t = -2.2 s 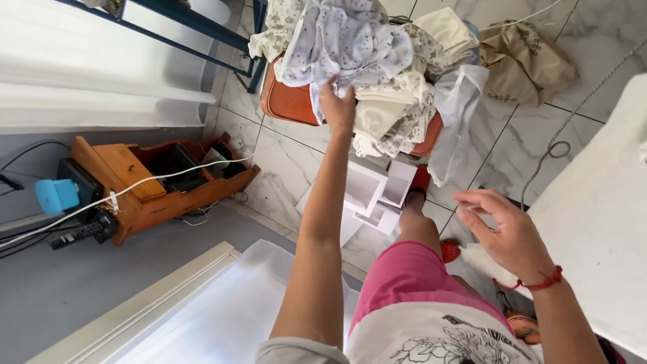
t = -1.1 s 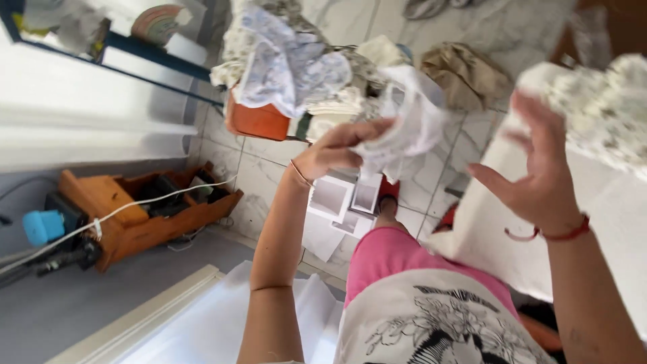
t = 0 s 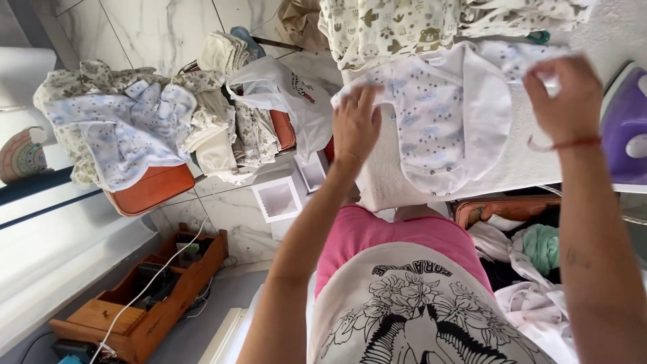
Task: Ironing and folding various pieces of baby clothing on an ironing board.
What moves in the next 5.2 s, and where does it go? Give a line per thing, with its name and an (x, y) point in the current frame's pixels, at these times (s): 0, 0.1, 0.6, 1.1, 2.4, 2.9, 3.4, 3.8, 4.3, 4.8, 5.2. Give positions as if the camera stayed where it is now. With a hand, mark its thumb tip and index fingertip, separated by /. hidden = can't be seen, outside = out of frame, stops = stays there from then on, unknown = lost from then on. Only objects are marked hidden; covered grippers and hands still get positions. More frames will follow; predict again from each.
white baby shirt with blue clouds: (450, 116) (449, 115) (458, 117) (454, 117) (450, 113) (450, 101) (457, 105) (466, 104) (471, 112) (432, 110) (419, 117)
purple and white iron: (627, 126) (627, 126) (627, 126) (609, 141) (417, 123) (441, 119) (415, 93) (433, 105) (456, 118) (331, 128) (276, 109)
left hand: (373, 108)/(380, 94) (385, 133)/(384, 128) (408, 169)/(416, 148) (456, 170)/(458, 165) (399, 143)/(399, 138) (374, 76)/(357, 76) (370, 77)/(362, 84) (373, 78)/(360, 86) (377, 85)/(369, 83) (330, 109)/(329, 112) (328, 110)/(326, 111)
right hand: (527, 71)/(533, 72) (500, 117)/(522, 110) (599, 135)/(600, 116) (628, 136)/(626, 134) (434, 150)/(445, 116) (451, 154)/(477, 129) (418, 116)/(424, 83) (425, 130)/(435, 97) (440, 132)/(453, 98) (366, 138)/(381, 104) (338, 119)/(362, 94)

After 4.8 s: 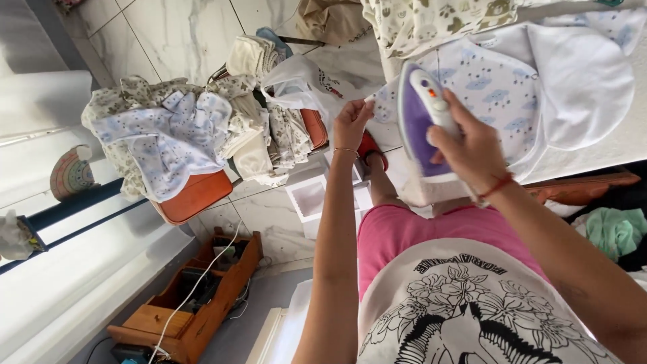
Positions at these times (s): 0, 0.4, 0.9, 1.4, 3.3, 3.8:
white baby shirt with blue clouds: (500, 91) (483, 101) (504, 100) (560, 94) (482, 119) (477, 109)
purple and white iron: (428, 119) (399, 104) (408, 131) outside outside (505, 163)
left hand: (372, 101)/(371, 105) (370, 103)/(367, 105) (364, 104)/(362, 103) (579, 90)/(581, 91) (424, 152)/(410, 142) (417, 148)/(410, 157)
right hand: (427, 128)/(441, 90) (394, 111)/(418, 82) (398, 150)/(399, 115) outside outside (485, 187)/(476, 167)

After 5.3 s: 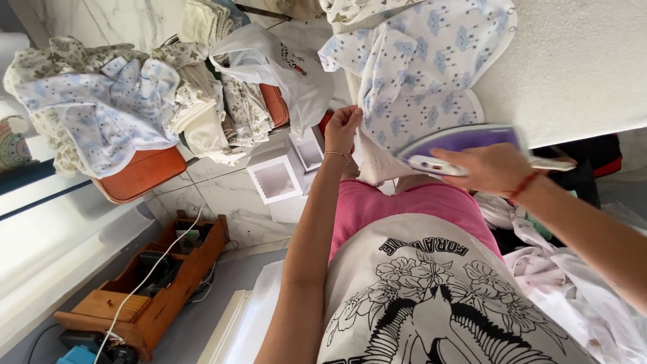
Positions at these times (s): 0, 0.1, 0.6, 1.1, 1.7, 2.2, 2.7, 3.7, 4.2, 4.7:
white baby shirt with blue clouds: (425, 76) (427, 76) (430, 83) (391, 140) (404, 101) (404, 101) (388, 112) (388, 110) (406, 147) (433, 115)
purple and white iron: (460, 150) (442, 152) (542, 121) (568, 107) (568, 107) (527, 100) (444, 74) (532, 74) (583, 74) (583, 74)
left hand: (359, 110)/(360, 113) (355, 105)/(361, 117) (376, 116)/(369, 118) (387, 171)/(362, 167) (419, 76)/(434, 56) (424, 52)/(411, 34) (398, 56)/(385, 55) (349, 107)/(342, 108) (305, 159)/(310, 160) (353, 89)/(341, 71)
right hand: (445, 178)/(431, 152) (423, 176)/(416, 149) (542, 122)/(552, 89) (417, 153)/(422, 144) (579, 87)/(606, 65) (529, 106)/(544, 68) (429, 75)/(451, 49) unknown

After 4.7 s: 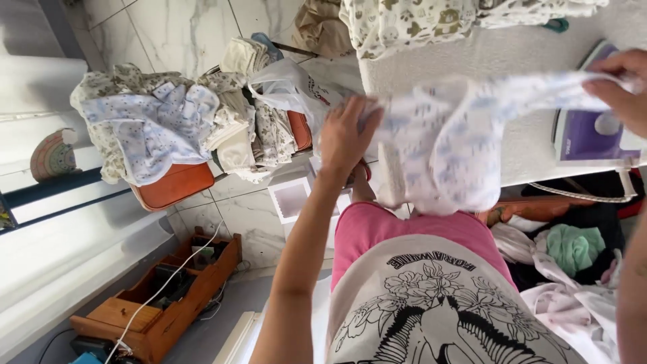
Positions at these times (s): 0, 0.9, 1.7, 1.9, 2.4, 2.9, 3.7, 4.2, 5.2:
white baby shirt with blue clouds: (450, 142) (448, 99) (450, 104) (451, 100) (451, 103) (444, 112) (448, 113) (446, 115) (446, 108)
left hand: (379, 115)/(369, 100) (402, 122)/(403, 119) (397, 123)/(394, 113) (388, 118)/(392, 111) (383, 91)/(370, 82) (430, 187)/(432, 170) (453, 194)/(441, 177) (439, 180)/(429, 178) (431, 163)/(420, 165)
right hand: (588, 90)/(597, 66) (413, 119)/(407, 111) (417, 107)/(413, 108) (411, 108)/(407, 108) (403, 113)/(401, 111) (455, 201)/(451, 183) (457, 177)/(457, 171) (457, 171)/(457, 169) (439, 173)/(444, 170)

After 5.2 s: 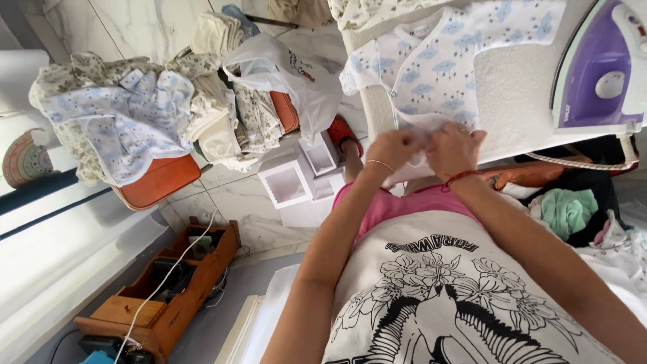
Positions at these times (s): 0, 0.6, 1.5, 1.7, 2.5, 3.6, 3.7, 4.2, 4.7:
white baby shirt with blue clouds: (437, 79) (439, 82) (435, 100) (440, 104) (442, 93) (438, 120) stops
left hand: (422, 139)/(412, 142) (329, 75)/(334, 78) (349, 139)/(356, 142) (339, 146)/(339, 147) (432, 171)/(435, 131) (402, 84)/(420, 71) (401, 96)/(414, 99) (399, 102)/(406, 91) (388, 77)/(399, 79)
right hand: (431, 149)/(436, 145) (541, 7)/(540, 24) (505, 127)/(504, 126) (513, 143)/(536, 141) (435, 167)/(443, 165) (478, 80)/(477, 70) (480, 110)/(464, 106) (455, 93)/(464, 77) (464, 97)/(471, 79)

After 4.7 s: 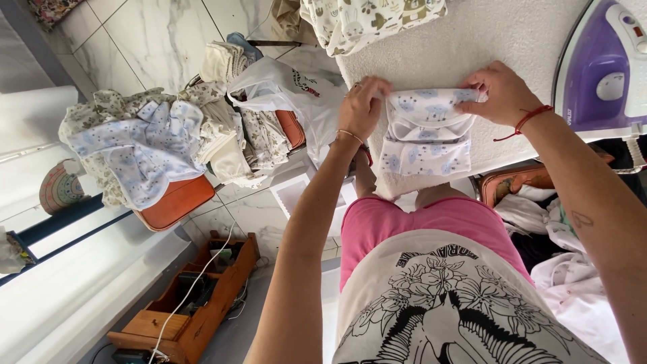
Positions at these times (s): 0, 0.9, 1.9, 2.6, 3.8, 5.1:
white baby shirt with blue clouds: (428, 131) (434, 146) outside hidden hidden outside
white baby shirt with blue clouds: (139, 149) (139, 149) (139, 149) (139, 149) (302, 143) (479, 152)
left hand: (377, 96)/(387, 98) (402, 151)/(402, 138) outside (215, 185)/(207, 178) (212, 204)/(169, 178) (330, 212)/(338, 198)
right hand: (457, 109)/(463, 90) (465, 153)/(465, 131) outside (247, 194)/(229, 199) (218, 192)/(207, 175) (591, 127)/(583, 137)

